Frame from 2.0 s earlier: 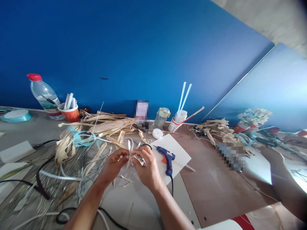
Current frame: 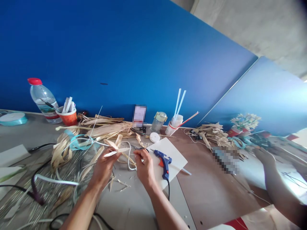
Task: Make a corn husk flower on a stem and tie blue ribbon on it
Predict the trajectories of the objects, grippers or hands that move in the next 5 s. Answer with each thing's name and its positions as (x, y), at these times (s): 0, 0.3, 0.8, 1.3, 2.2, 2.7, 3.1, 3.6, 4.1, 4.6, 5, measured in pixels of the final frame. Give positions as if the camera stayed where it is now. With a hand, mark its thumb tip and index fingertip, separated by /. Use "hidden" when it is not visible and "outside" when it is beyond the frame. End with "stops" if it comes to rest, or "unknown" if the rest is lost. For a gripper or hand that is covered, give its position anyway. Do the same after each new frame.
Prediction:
corn husk flower: (117, 151) (118, 151) (116, 148) (124, 153) (128, 157) (131, 155) (128, 155) (117, 146) (111, 144) (110, 146) (106, 149)
right hand: (137, 155)/(132, 155) (132, 157)/(127, 156) (132, 157)/(127, 157) (132, 158)/(128, 155) (127, 160)/(129, 158) (133, 156)/(134, 156) (129, 158)/(131, 157) (153, 148)/(154, 146) (151, 142)/(149, 145) (124, 156)/(126, 154) (137, 138)/(134, 142)

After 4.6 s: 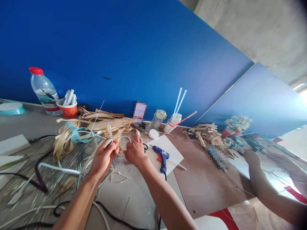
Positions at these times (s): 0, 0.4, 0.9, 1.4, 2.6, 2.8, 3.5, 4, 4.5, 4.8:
corn husk flower: (112, 139) (109, 142) (115, 144) (122, 147) (121, 145) (123, 147) (123, 151) (110, 143) stops
narrow corn husk strip: hidden (138, 134) (138, 144) (137, 142) (134, 144) (135, 146) (135, 151) (123, 132) (124, 136) (124, 141)
left hand: (117, 142)/(117, 144) (119, 144)/(117, 145) (123, 146)/(123, 147) (132, 154)/(130, 156) (130, 152)/(125, 156) (132, 154)/(128, 157) (131, 157)/(129, 160) (122, 146)/(117, 147) (123, 146)/(120, 149) (124, 145)/(121, 149)
right hand: (124, 150)/(126, 148) (138, 133)/(135, 136) (139, 139)/(138, 142) (136, 143)/(136, 145) (136, 145)/(135, 145) (134, 147)/(134, 150) (143, 142)/(144, 148) (157, 137)/(156, 139) (138, 148)/(137, 153) (139, 127)/(136, 128)

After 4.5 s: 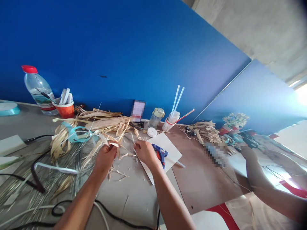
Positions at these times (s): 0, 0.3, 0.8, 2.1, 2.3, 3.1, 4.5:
black-handled scissors: (138, 146) (138, 146) (138, 146) (143, 144) (140, 142) stops
narrow corn husk strip: (122, 135) (122, 140) (121, 142) (123, 137) (126, 139) (121, 135) (131, 143)
left hand: (121, 145)/(118, 148) (122, 144)/(119, 148) (122, 144)/(119, 147) (121, 147)/(118, 148) (123, 148)/(119, 151) (122, 144)/(118, 144) (128, 147)/(126, 150)
right hand: (136, 147)/(135, 151) (137, 126)/(135, 127) (141, 138)/(139, 132) (142, 152)/(139, 145) (136, 147)/(136, 140) (136, 144)/(139, 139) (136, 141)/(140, 137)

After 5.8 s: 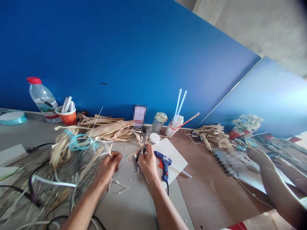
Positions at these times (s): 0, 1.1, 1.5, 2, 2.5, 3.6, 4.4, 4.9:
corn husk flower: (110, 152) (107, 151) (102, 150) (107, 151) (101, 150) (113, 152) (111, 151) (99, 150)
black-handled scissors: (143, 148) (123, 163) (126, 161) stops
wide corn husk piece: hidden hidden (122, 128) (126, 146) (126, 152) (125, 157) (130, 151) (120, 144)
left hand: (123, 154)/(121, 157) (120, 157)/(120, 155) (115, 153)/(114, 154) (119, 153)/(117, 155) (118, 150)/(114, 151) (127, 157)/(123, 164) (125, 154)/(122, 159) (114, 148)/(110, 151)
right hand: (141, 152)/(142, 145) (125, 150)/(127, 151) (112, 139)/(112, 137) (133, 141)/(135, 142) (134, 154)/(136, 151) (131, 155)/(133, 158) (132, 155)/(134, 158) (140, 148)/(140, 160)

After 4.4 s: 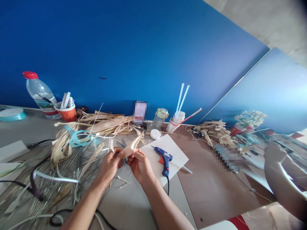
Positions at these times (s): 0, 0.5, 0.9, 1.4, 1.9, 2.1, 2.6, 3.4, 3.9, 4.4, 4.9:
corn husk flower: (112, 147) (100, 146) (107, 148) (112, 147) (112, 148) (107, 146) (103, 146) (102, 147) (105, 147) (107, 149) (111, 153)
black-handled scissors: (126, 157) (126, 157) (126, 157) (126, 157) (126, 157) (126, 157) (126, 157) (132, 158) (134, 159) (139, 156) (141, 152)
wide corn husk piece: (130, 148) (121, 141) (127, 146) (133, 149) (132, 151) (130, 148) (124, 142) (124, 141) (126, 142) (126, 143) (128, 144)
left hand: (126, 151)/(123, 156) (114, 145)/(111, 147) (120, 147)/(119, 152) (127, 152)/(124, 156) (125, 151)/(123, 156) (122, 149)/(120, 152) (117, 146)/(116, 150) (117, 146)/(115, 151) (118, 146)/(117, 151) (119, 149)/(119, 150) (121, 152)/(121, 150)
right hand: (133, 151)/(135, 154) (141, 145)/(141, 156) (130, 152)/(130, 152) (133, 149)/(134, 154) (142, 144)/(144, 149) (139, 146)/(140, 149) (130, 157)/(132, 153) (134, 157)/(134, 158) (136, 160)/(133, 156) (142, 153)/(135, 154) (142, 152)/(138, 151)

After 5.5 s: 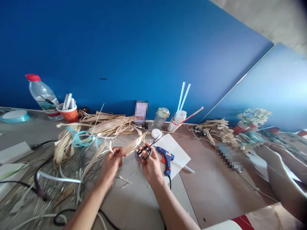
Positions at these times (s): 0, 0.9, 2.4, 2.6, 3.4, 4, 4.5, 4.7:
corn husk flower: (110, 148) (113, 147) (103, 147) (103, 147) (105, 147) (102, 148) (120, 150) (117, 151)
black-handled scissors: (149, 149) (143, 151) (131, 164) (132, 163) (132, 164) (134, 159) (150, 150) (150, 149)
wide corn husk piece: (133, 144) (134, 152) (128, 147) (128, 147) (129, 148) (123, 142) (138, 154) (137, 154)
left hand: (125, 150)/(124, 153) (128, 151)/(125, 156) (119, 147)/(116, 150) (120, 147)/(117, 150) (120, 147)/(118, 151) (119, 147)/(119, 145) (133, 157)/(135, 152) (131, 157)/(134, 151)
right hand: (143, 151)/(146, 145) (136, 155)/(142, 151) (127, 169)/(127, 164) (127, 168)/(128, 164) (126, 169)/(127, 163) (133, 163)/(132, 157) (144, 149)/(147, 146) (144, 149)/(148, 146)

